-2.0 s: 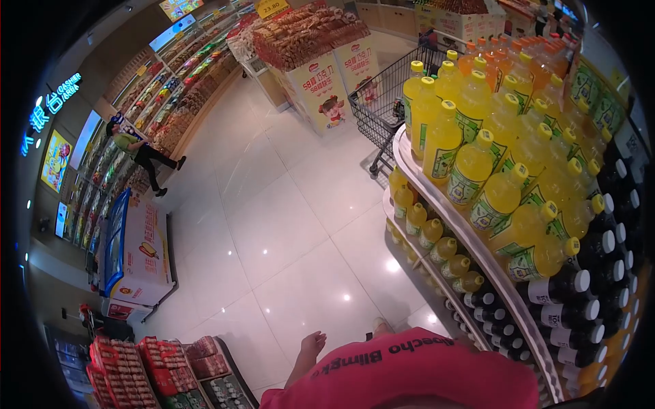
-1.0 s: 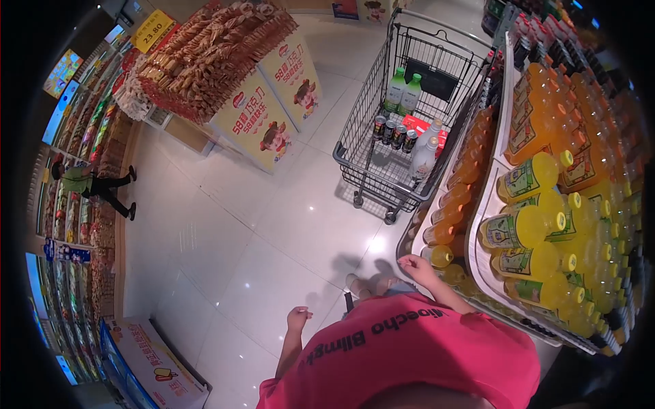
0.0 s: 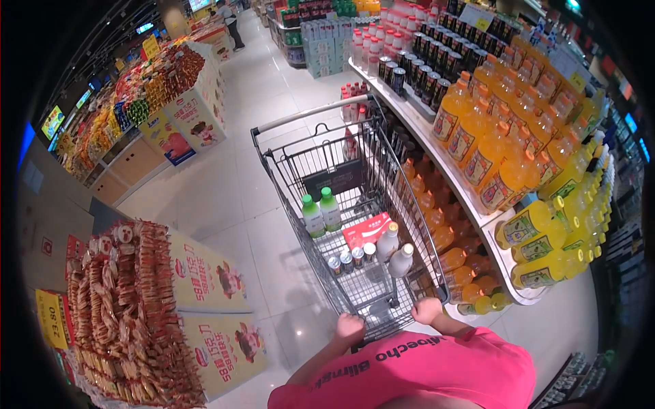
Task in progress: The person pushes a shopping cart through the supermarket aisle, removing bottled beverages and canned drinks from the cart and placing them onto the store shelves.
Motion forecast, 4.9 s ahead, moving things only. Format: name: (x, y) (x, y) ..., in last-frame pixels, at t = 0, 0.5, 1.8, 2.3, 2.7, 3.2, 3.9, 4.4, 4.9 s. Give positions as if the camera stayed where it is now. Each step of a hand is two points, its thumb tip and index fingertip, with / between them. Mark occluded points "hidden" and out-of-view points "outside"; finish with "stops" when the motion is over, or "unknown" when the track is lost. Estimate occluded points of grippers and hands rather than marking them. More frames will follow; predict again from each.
metal shopping cart: (353, 230) (339, 201) (314, 161) (321, 162) (324, 164) stops
black drink can: (336, 267) (336, 267) (336, 267) (336, 267) (336, 267) (336, 267) (336, 267) (336, 267) (308, 214)
left hand: (362, 327)/(358, 328) (346, 301)/(340, 301) (312, 229)/(307, 229) (319, 232)/(311, 234) (324, 230)/(315, 232) (328, 227)/(318, 231) (328, 228)/(321, 233) (329, 209)/(333, 204) (311, 195)/(310, 187)
right hand: (413, 310)/(419, 311) (397, 282)/(405, 286) (359, 210)/(365, 214) (366, 210)/(369, 213) (369, 208)/(371, 210) (371, 201)/(374, 204) stops

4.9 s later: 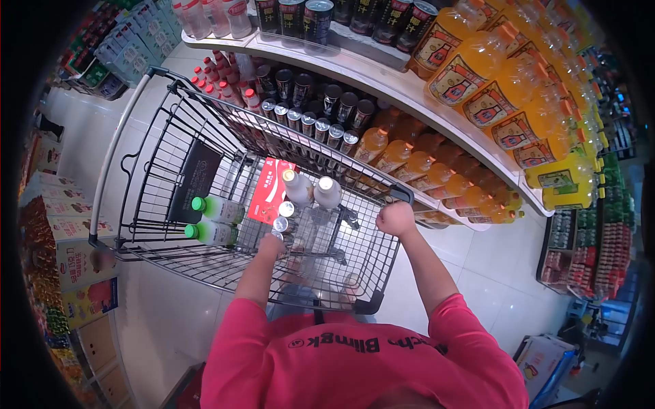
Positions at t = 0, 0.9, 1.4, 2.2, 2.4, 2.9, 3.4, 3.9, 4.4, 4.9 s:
black drink can: (278, 249) (290, 262) (319, 245) (411, 36) (390, 36) (382, 40) stops
black drink can: (283, 237) (283, 237) (284, 238) (284, 238) (284, 237) (278, 238) (274, 145) (357, 9) (358, 29) (353, 32)
left hand: (284, 249)/(268, 238) (289, 283)/(289, 257) (295, 261)/(278, 224) (287, 251)/(281, 236) (290, 245)/(286, 230) (281, 245)/(274, 235) (277, 157)/(252, 132) (373, 9)/outside (380, 25)/(345, 12) (348, 33)/(335, 18)
right hand: (382, 219)/(386, 221) (345, 260)/(346, 244) (318, 272)/(324, 237) (384, 41)/(416, 31) (369, 44)/(400, 35) (365, 55)/(396, 42) (375, 160)/(386, 135) (429, 333)/(430, 329) (406, 355)/(408, 351) (408, 348)/(411, 343)

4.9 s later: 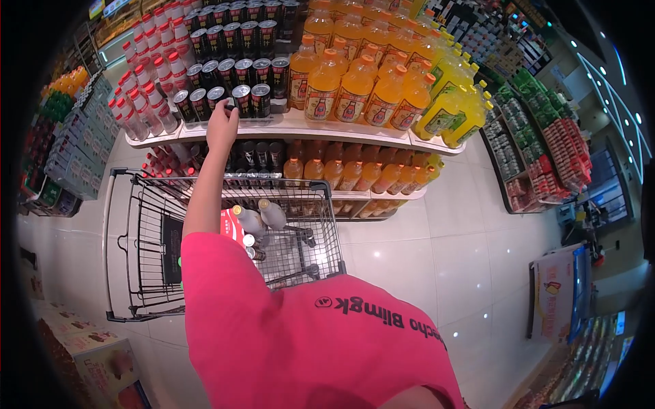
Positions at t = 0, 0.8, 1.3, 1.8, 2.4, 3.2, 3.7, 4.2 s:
black drink can: (255, 254) (252, 252) (250, 258) (308, 272) (307, 110) (285, 102) (277, 102) (276, 105)
left hand: (236, 109)/(226, 101) (259, 256)/(244, 255) (254, 261)/(239, 255) (323, 281)/(301, 262) (253, 295)/(242, 292) (250, 301)/(246, 301) (252, 302)/(247, 304) (253, 303)/(251, 300)
right hand: (398, 312)/(400, 308) (402, 285)/(403, 279) (402, 289)/(403, 282) (355, 284)/(343, 251) (286, 128)/(297, 114) (267, 116)/(289, 107) (265, 115)/(287, 99) (242, 240)/(232, 229)

